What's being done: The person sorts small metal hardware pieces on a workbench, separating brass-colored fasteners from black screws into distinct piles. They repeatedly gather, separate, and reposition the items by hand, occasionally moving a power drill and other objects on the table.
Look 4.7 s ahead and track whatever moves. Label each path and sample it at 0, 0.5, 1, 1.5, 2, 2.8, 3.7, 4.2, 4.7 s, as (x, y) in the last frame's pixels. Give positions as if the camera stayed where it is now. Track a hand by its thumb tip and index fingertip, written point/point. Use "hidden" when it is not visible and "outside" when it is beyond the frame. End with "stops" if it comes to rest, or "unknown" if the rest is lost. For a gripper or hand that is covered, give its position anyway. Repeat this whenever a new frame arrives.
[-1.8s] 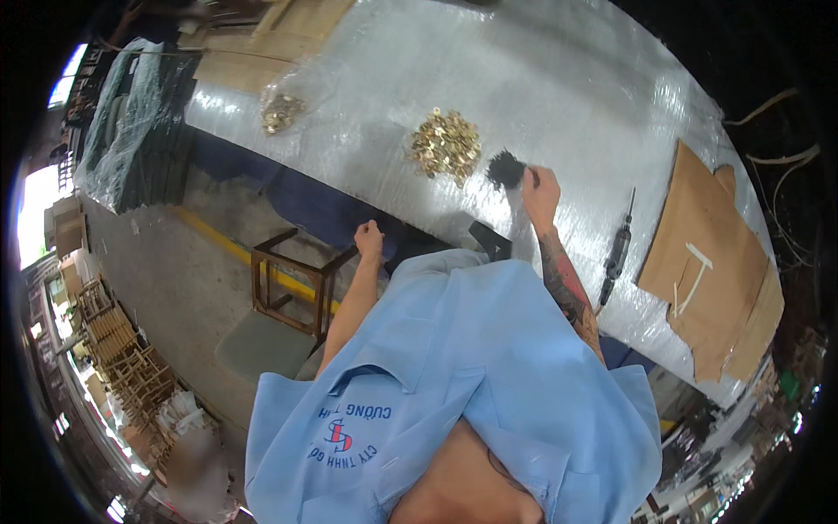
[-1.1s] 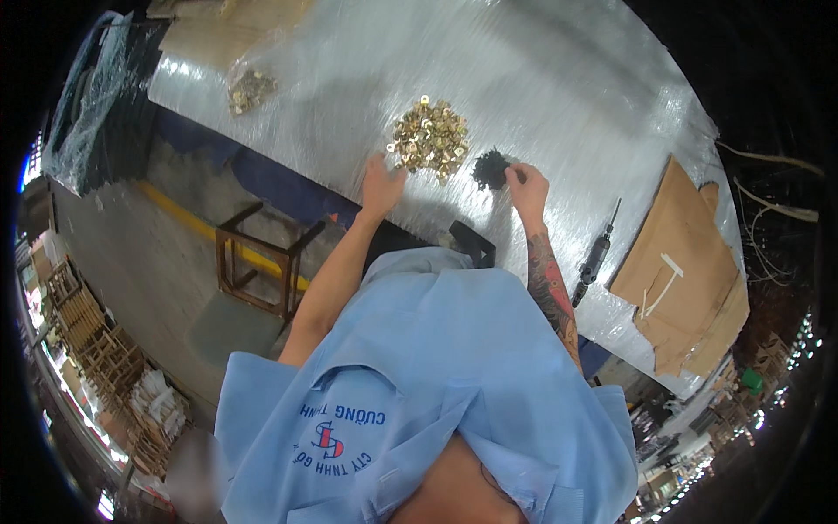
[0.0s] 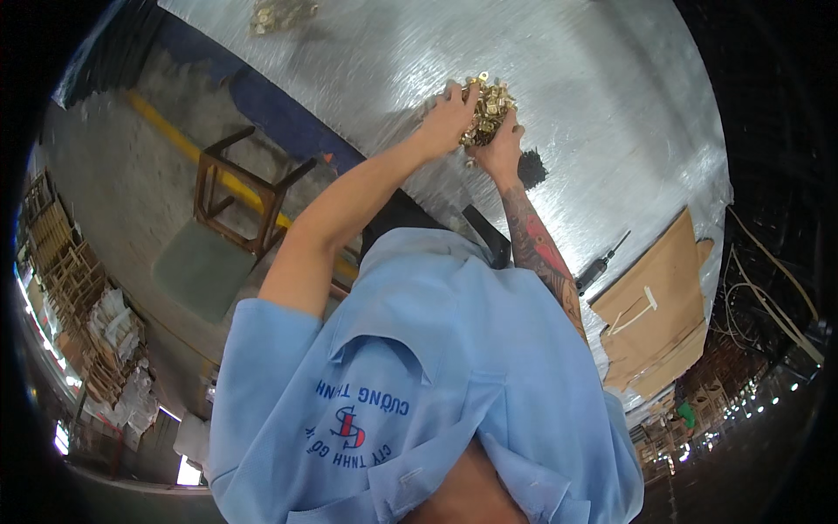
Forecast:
left hand: (453, 129)/(476, 86) (471, 127)/(486, 92) (467, 115)/(479, 81) (431, 138)/(429, 79) (459, 119)/(466, 87) (471, 115)/(477, 93) (448, 147)/(444, 95) (464, 136)/(460, 82) (471, 137)/(466, 85)
right hand: (469, 145)/(511, 108) (474, 123)/(484, 102) (499, 118)/(499, 105) (515, 137)/(522, 78) (497, 122)/(487, 82) (492, 117)/(490, 94) (470, 157)/(517, 122) (485, 139)/(515, 105) (490, 135)/(502, 120)

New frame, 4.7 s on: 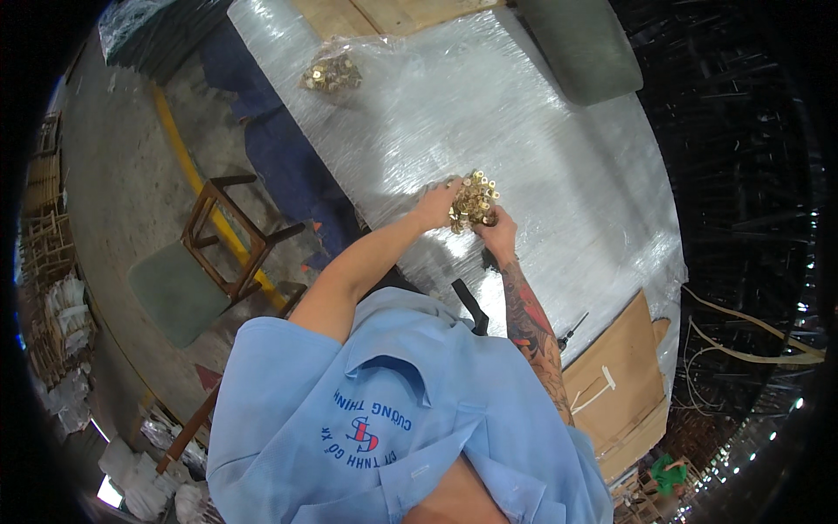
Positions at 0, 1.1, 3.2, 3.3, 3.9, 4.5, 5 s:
left hand: (456, 225)/(459, 179) (404, 216)/(390, 192) (439, 226)/(373, 203) (441, 228)/(374, 205) (439, 233)/(371, 215) stops
right hand: (473, 225)/(484, 213) (507, 261)/(507, 257) (521, 291)/(527, 291) (523, 282)/(536, 280) (496, 218)/(485, 164) (493, 216)/(483, 176) (492, 213)/(489, 179)

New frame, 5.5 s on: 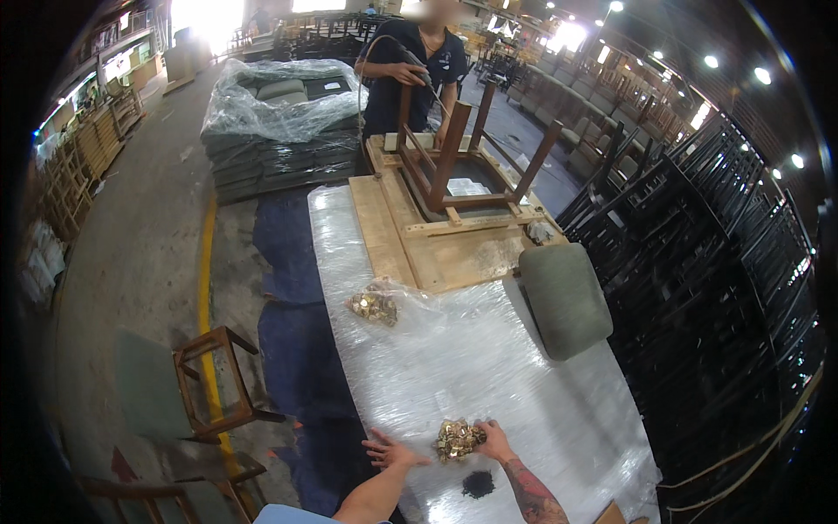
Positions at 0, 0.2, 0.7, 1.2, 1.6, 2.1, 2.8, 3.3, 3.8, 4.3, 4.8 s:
right hand: (470, 448)/(475, 426) (469, 447)/(472, 427) (469, 446)/(470, 426) (469, 445)/(471, 432) (469, 444)/(470, 433) (473, 441)/(476, 434) (458, 436)/(462, 428) (453, 438)/(461, 431) (442, 444)/(462, 428) (444, 442)/(466, 427) (441, 427)/(462, 418)

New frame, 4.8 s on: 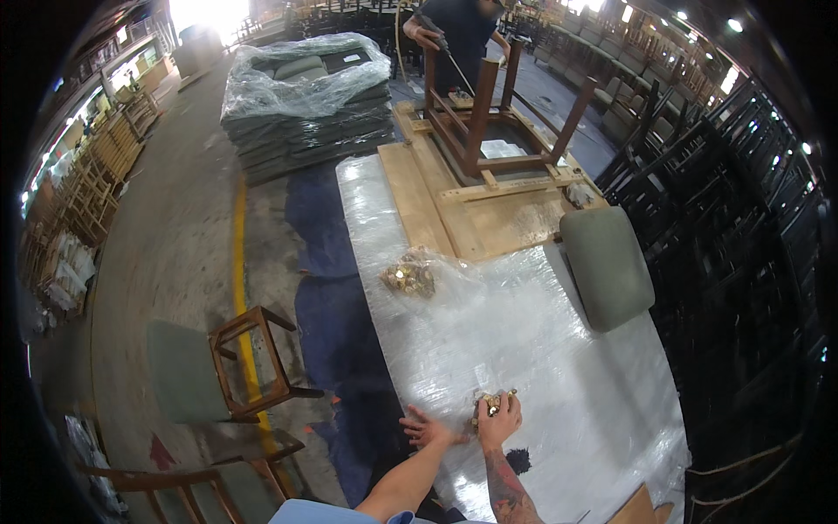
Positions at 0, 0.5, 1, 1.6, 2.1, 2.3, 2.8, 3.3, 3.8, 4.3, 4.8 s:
left hand: (466, 438)/(406, 408) (449, 426)/(392, 395) (455, 434)/(396, 400) (465, 440)/(406, 411) (463, 438)/(404, 408) stops
right hand: (483, 403)/(504, 393) (488, 385)/(503, 379) (483, 391)/(489, 392) (483, 402)/(498, 393) (476, 405)/(491, 393) (476, 405)/(492, 392) (479, 403)/(488, 396) stops

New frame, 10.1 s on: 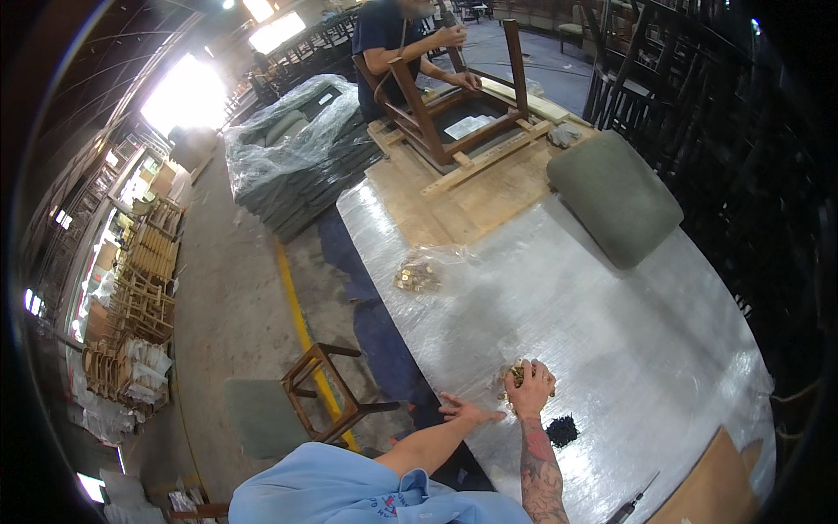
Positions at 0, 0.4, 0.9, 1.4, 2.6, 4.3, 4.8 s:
right hand: (512, 375)/(526, 363) (513, 375)/(527, 362) (513, 374)/(526, 364) (513, 374)/(528, 363) (511, 374)/(523, 366) (545, 378)/(552, 373) (506, 374)/(505, 355)

